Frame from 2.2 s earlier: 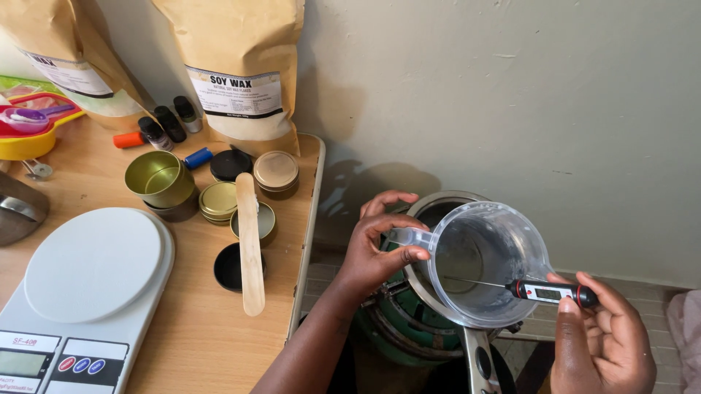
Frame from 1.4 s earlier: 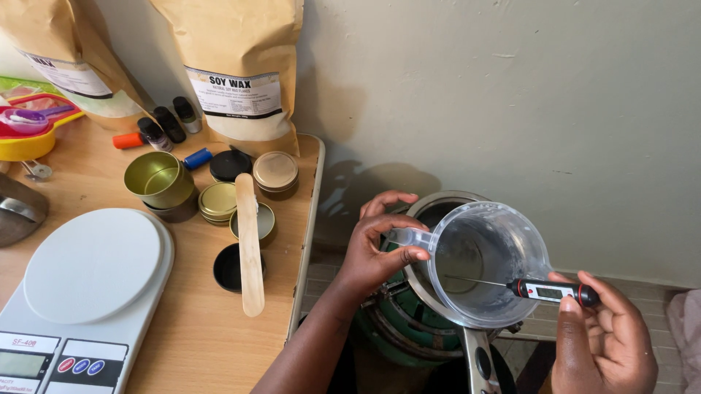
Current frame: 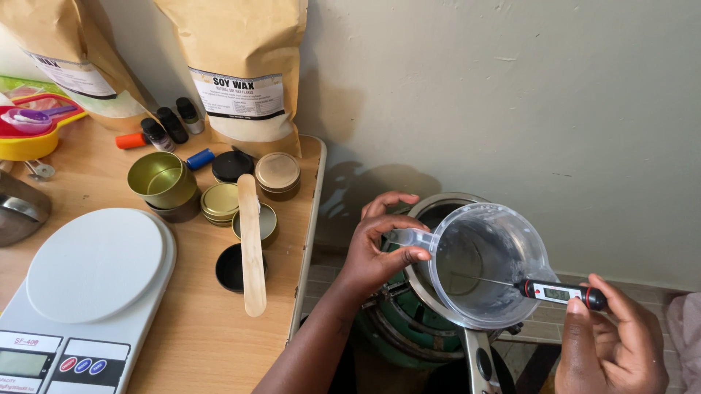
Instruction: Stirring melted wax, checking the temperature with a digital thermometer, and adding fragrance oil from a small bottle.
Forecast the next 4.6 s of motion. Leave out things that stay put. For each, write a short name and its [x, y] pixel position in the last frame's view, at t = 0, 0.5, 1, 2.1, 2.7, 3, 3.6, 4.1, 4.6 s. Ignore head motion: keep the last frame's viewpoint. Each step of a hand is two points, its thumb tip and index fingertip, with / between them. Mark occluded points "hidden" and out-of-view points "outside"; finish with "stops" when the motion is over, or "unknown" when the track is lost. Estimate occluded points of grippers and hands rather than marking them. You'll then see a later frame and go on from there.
right hand: [575, 311]/[593, 286] [568, 308]/[588, 287] [567, 308]/[589, 286] [562, 310]/[583, 286] stops

